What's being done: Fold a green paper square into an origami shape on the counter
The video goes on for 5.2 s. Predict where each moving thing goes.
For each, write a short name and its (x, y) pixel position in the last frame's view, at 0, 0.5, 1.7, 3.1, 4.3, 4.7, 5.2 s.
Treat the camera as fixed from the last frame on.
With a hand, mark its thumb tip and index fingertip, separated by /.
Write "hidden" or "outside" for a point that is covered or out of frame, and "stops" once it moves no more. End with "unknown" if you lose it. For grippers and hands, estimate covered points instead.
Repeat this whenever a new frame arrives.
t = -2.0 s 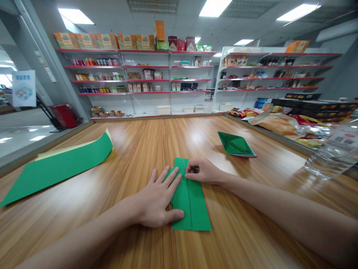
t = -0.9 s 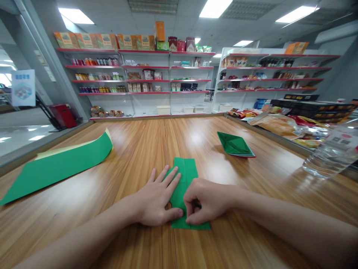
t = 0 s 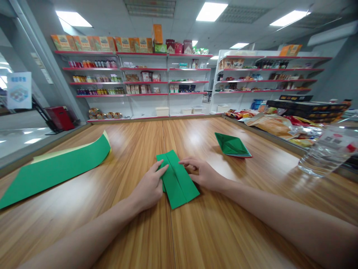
green origami paper with long folds: (177, 179) (190, 146) (191, 197) (170, 164) (168, 193) (167, 195) (170, 193)
left hand: (162, 179)/(170, 165) (158, 160)/(156, 148) (183, 202)/(183, 178) (158, 160)/(158, 163) (165, 198)/(177, 179) stops
right hand: (187, 175)/(179, 165) (199, 148)/(195, 152) (190, 165)/(182, 163) (181, 180)/(177, 171) (179, 207)/(170, 194) (181, 204)/(171, 193) (180, 188)/(173, 181)

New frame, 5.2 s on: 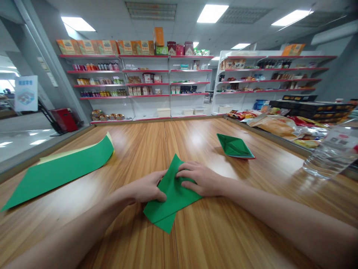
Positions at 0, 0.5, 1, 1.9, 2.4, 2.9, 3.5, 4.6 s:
green origami paper with long folds: (173, 194) (172, 196) (171, 197) (172, 197) (165, 207) (169, 174) (167, 169) (170, 182)
left hand: (165, 200)/(181, 180) (165, 202)/(181, 179) (163, 202)/(181, 179) (167, 196)/(182, 170) (169, 184)/(180, 178) (164, 170)/(165, 163) (157, 180)/(168, 173) (173, 183)/(176, 171)
right hand: (183, 190)/(175, 182) (185, 193)/(175, 185) (186, 192)/(176, 185) (184, 183)/(176, 178) (175, 223)/(166, 214) (177, 200)/(170, 181) (187, 182)/(174, 175) (189, 160)/(187, 163)

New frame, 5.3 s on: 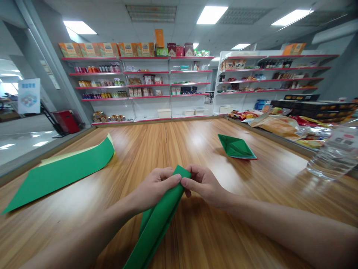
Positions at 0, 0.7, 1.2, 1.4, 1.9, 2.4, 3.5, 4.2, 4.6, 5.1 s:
green origami paper with long folds: (162, 211) (167, 209) (168, 212) (168, 213) (169, 214) (169, 216) (174, 218) (178, 216) (179, 213) (178, 211)
left hand: (183, 177)/(191, 192) (187, 176)/(195, 187) (188, 179)/(191, 196) (190, 182)/(193, 199) (192, 184)/(195, 202) (196, 185)/(196, 207) (196, 187)/(200, 200) (197, 188)/(203, 201) (197, 188)/(193, 203) (197, 185)/(202, 200)
right hand: (182, 181)/(184, 181) (187, 176)/(188, 191) (189, 175)/(190, 195) (192, 177)/(191, 199) (193, 171)/(190, 199) (193, 174)/(193, 203) (188, 173)/(194, 201) (189, 169)/(197, 199) (191, 166)/(197, 194) (191, 170)/(196, 197)

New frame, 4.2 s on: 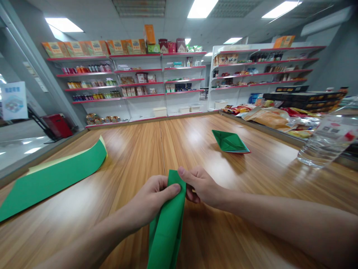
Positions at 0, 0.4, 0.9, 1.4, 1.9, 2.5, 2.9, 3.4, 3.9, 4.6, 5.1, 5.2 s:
green origami paper with long folds: (169, 217) (170, 214) (169, 212) (169, 214) (168, 215) (170, 213) (171, 211) (170, 212) (171, 212) (173, 210) (175, 207) (175, 207)
left hand: (187, 186)/(194, 199) (187, 186)/(185, 201) (187, 184)/(193, 198) (190, 186)/(195, 204) (188, 187)/(190, 202) (186, 184)/(194, 200) (185, 182)/(192, 201) (185, 181)/(193, 198) (187, 182)/(195, 200) (185, 181)/(190, 196) stops
right hand: (180, 167)/(189, 197) (182, 165)/(189, 192) (181, 168)/(188, 195) (178, 179)/(190, 205) (180, 172)/(189, 199) (178, 176)/(190, 205) (187, 167)/(189, 203) (178, 175)/(188, 205) (179, 178)/(189, 207) (178, 177)/(191, 204) (189, 162)/(191, 196) (187, 164)/(191, 196)

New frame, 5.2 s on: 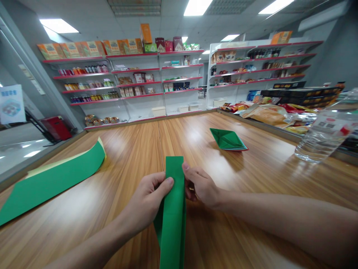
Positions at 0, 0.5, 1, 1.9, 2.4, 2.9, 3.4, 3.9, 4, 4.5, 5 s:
left hand: (179, 179)/(184, 195) (181, 182)/(186, 196) (180, 182)/(183, 197) (180, 182)/(179, 196) (180, 183)/(187, 192) (179, 184)/(182, 193) (181, 187)/(188, 192) (180, 183)/(188, 194) (181, 183)/(188, 195) (178, 181)/(186, 190) (177, 181)/(184, 193)
right hand: (184, 163)/(189, 195) (183, 164)/(188, 197) (186, 163)/(187, 196) (176, 173)/(191, 197) (180, 170)/(188, 194) (178, 166)/(187, 189) (178, 166)/(186, 190) (173, 179)/(186, 202) (173, 179)/(187, 201) (177, 170)/(187, 200) (173, 178)/(187, 203)

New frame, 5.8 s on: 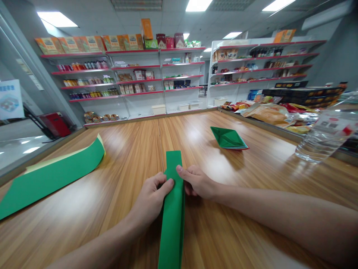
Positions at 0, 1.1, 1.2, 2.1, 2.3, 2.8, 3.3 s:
right hand: (177, 166)/(187, 193) (172, 177)/(186, 196) (172, 178)/(186, 197) (177, 167)/(187, 190) (173, 177)/(186, 197) (175, 171)/(185, 195) (173, 175)/(185, 197)

